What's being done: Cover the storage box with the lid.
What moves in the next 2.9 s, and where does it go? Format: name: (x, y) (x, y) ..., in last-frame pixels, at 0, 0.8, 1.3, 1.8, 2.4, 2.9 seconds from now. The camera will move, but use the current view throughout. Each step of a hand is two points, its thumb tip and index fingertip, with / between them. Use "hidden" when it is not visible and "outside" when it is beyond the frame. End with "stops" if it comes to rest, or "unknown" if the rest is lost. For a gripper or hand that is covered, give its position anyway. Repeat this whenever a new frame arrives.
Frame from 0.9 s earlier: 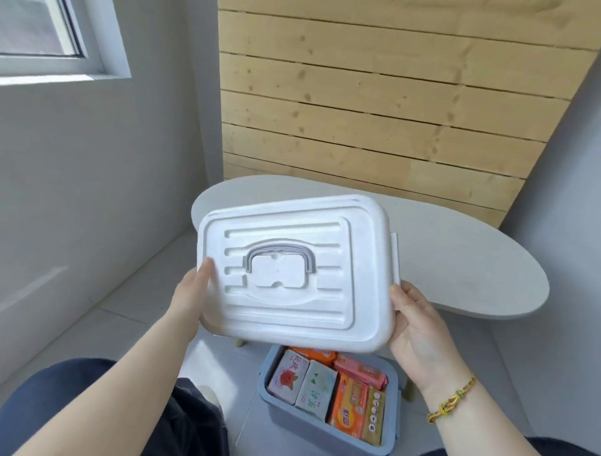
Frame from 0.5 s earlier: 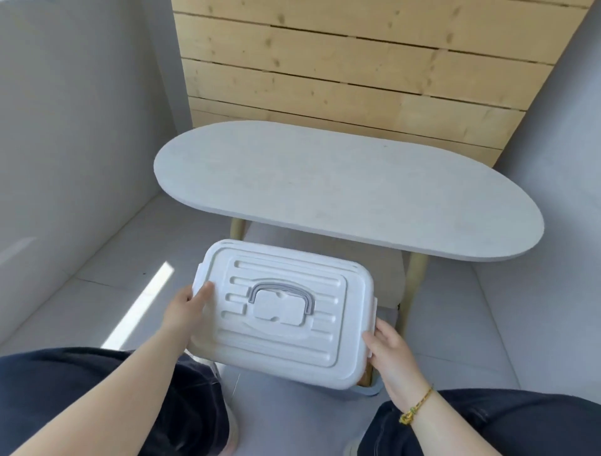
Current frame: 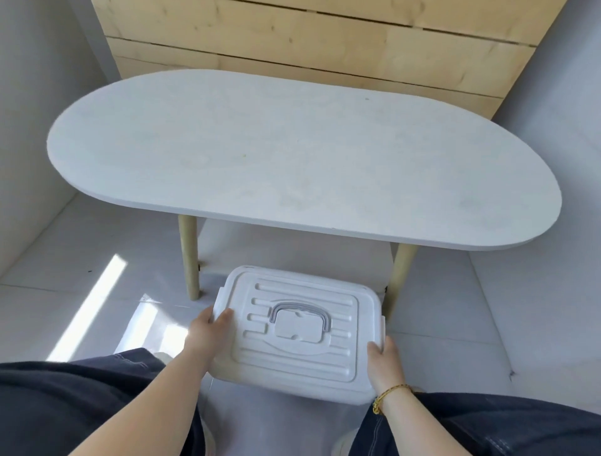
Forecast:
left hand: (227, 308)/(228, 308) (237, 313)/(232, 301) (239, 317)/(231, 313) (235, 310)/(236, 307) (230, 310)/(226, 302) (221, 316)/(223, 309)
right hand: (372, 344)/(366, 337) (364, 349)/(376, 333) (355, 339)/(382, 348) (365, 335)/(379, 339) (362, 317)/(370, 316) (366, 315)/(373, 314)

